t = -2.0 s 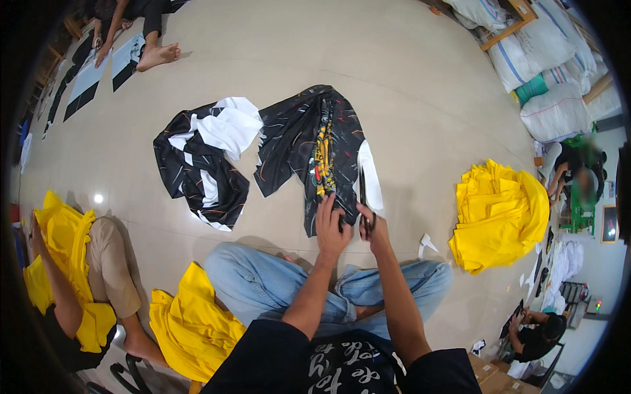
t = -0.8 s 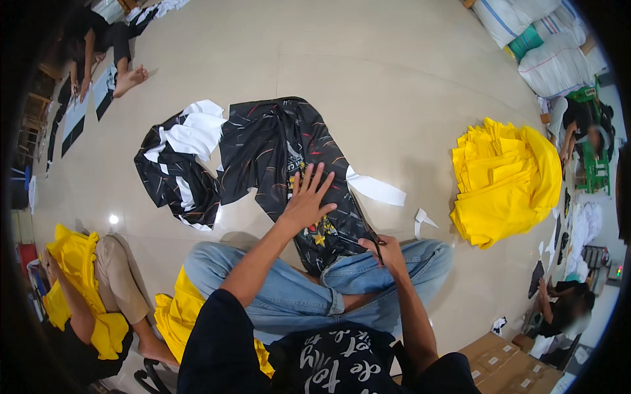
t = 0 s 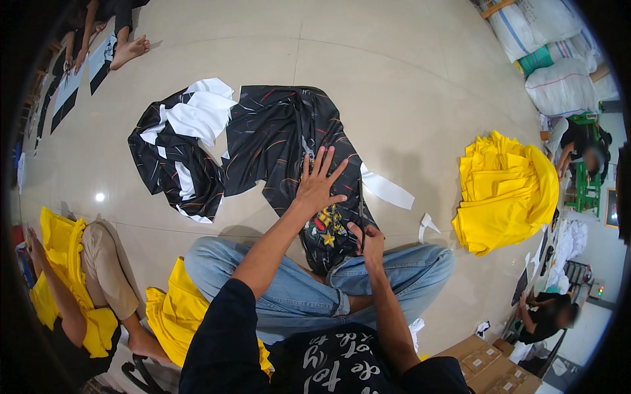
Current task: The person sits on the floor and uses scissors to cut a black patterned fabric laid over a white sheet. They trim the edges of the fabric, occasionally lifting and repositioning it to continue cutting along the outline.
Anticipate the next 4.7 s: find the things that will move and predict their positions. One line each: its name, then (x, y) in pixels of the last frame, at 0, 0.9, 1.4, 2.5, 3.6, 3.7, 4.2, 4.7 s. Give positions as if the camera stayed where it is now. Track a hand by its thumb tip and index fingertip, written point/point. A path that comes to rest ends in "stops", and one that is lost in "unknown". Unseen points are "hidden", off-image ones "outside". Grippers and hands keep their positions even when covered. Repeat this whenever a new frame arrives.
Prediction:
black-handled scissors: (362, 222) (352, 215) (352, 211) (379, 224) (368, 213) (367, 212) (365, 212) (361, 206)
right hand: (351, 224)/(361, 239) (342, 211)/(344, 229) (342, 205)/(345, 225) (374, 237)/(382, 249) (360, 223)/(372, 234) (358, 223)/(371, 233) (355, 221)/(370, 233) (351, 218)/(364, 232)

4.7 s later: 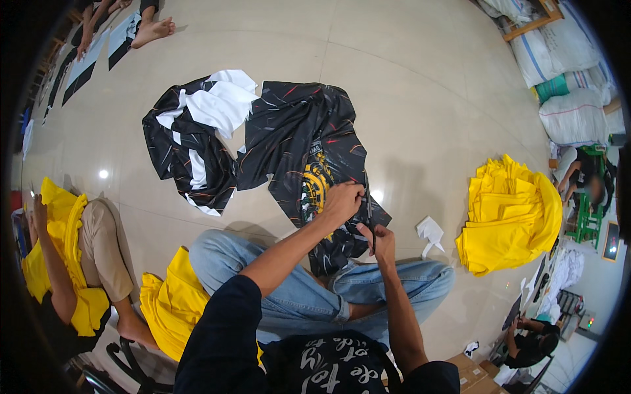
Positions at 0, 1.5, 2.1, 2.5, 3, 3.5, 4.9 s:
black-handled scissors: (370, 215) (443, 259) stops
black fabric panel with yellow print: (312, 165) (476, 336) (374, 258) (381, 323) (415, 300) (524, 201) (524, 201)
left hand: (359, 198)/(360, 193) (185, 176)/(176, 163) (326, 239)/(317, 220) (332, 279)/(344, 262) (348, 245)/(346, 220) (328, 238)/(327, 224) (313, 234)/(310, 228)
right hand: (360, 226)/(371, 241) (482, 242)/(487, 234) (338, 315)/(338, 293) (327, 310)/(332, 299) (390, 239)/(394, 222) (420, 229)/(423, 224) (407, 230)/(410, 227)

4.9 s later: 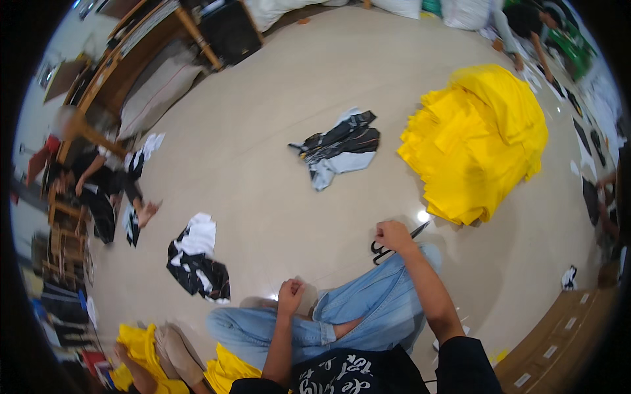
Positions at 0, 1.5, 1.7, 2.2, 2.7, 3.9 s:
white sheet with black jersey print and crest: (197, 258) (199, 259) (206, 261) (241, 306) (248, 233) (270, 218)
left hand: (304, 286)/(301, 284) (246, 281)/(233, 278) (274, 261)/(269, 256) (284, 300)/(276, 283) (143, 232)/(140, 217) (275, 289)/(253, 269)
right hand: (377, 238)/(380, 234) (389, 237)/(392, 228) (384, 229)/(387, 220) (345, 282)/(339, 273) (372, 50)/(370, 41) (380, 232)/(386, 224)

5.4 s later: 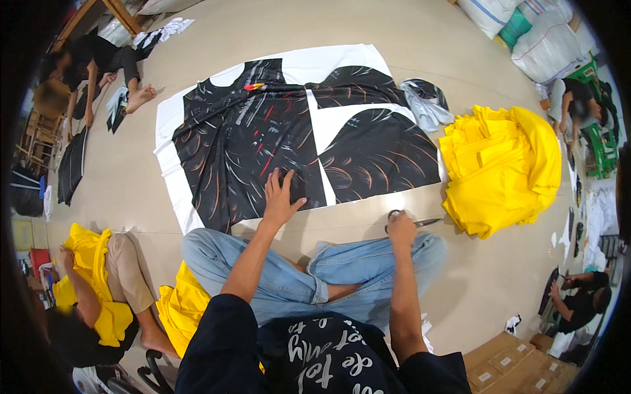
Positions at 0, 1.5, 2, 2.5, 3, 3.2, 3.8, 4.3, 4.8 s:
black-handled scissors: (410, 224) (318, 233) (318, 233) (318, 232) (314, 227) (313, 227) (309, 218) (302, 207) (294, 198)
white sheet with black jersey print and crest: (296, 138) (280, 147) (279, 150) stops
left hand: (303, 202)/(291, 171) (321, 211)/(320, 201) stops
right hand: (394, 216)/(401, 219) (337, 247)/(347, 261) (333, 246)/(342, 259) (333, 245)/(343, 258) (332, 239)/(342, 254) (331, 239)/(342, 254) (329, 229)/(340, 244) (326, 216)/(337, 229) (325, 208)/(335, 220)

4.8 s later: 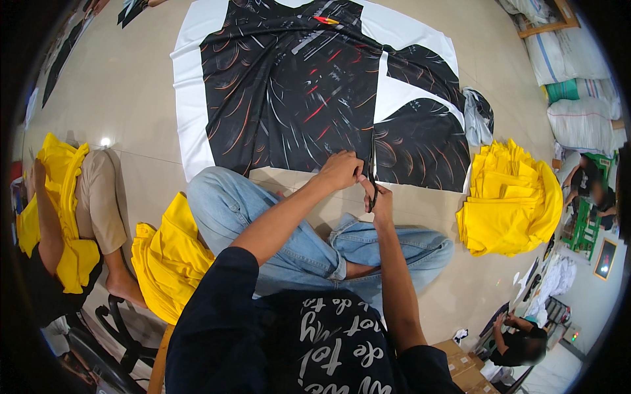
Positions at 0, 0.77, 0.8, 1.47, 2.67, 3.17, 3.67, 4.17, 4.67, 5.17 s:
black-handled scissors: (372, 171) (374, 150) (374, 146) (378, 124) (408, 144) (459, 197) (449, 199) (377, 211) (366, 195) (366, 187)
white sheet with black jersey print and crest: (322, 97) (320, 100) (319, 99) (318, 97) (317, 95) (325, 111) (331, 118) (328, 110) (322, 112) (322, 112)
left hand: (355, 179)/(355, 174) (356, 182)/(355, 180) (356, 182)/(355, 179) (357, 180)/(357, 177) (359, 169)/(359, 160) (323, 202)/(317, 178) (306, 206)/(317, 155) (339, 187)/(348, 172) (340, 184)/(344, 176) (342, 185)/(346, 178)
right hand: (362, 178)/(366, 193) (367, 153)/(372, 171) (367, 151)/(372, 169) (368, 127)/(376, 145) (407, 126)/(397, 137) (454, 199)/(447, 204) (435, 203)/(442, 212) (376, 215)/(375, 232) (365, 202)/(364, 219) (357, 190)/(360, 205)

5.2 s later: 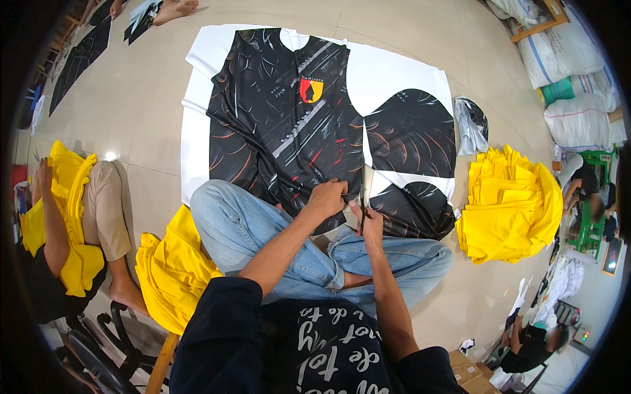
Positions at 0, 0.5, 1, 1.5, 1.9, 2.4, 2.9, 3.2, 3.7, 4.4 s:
black-handled scissors: (363, 199) (366, 193) (366, 180) (368, 170) (368, 160) (368, 145) (366, 128) (367, 121) (367, 107) (368, 88)
right hand: (354, 202)/(357, 218) (358, 196)/(361, 214) (356, 184)/(363, 204) (357, 175)/(365, 195) (359, 164)/(365, 182) (358, 152)/(368, 170) (359, 134)/(369, 151) (359, 125)/(368, 141) (357, 113)/(367, 128) (359, 88)/(369, 103)

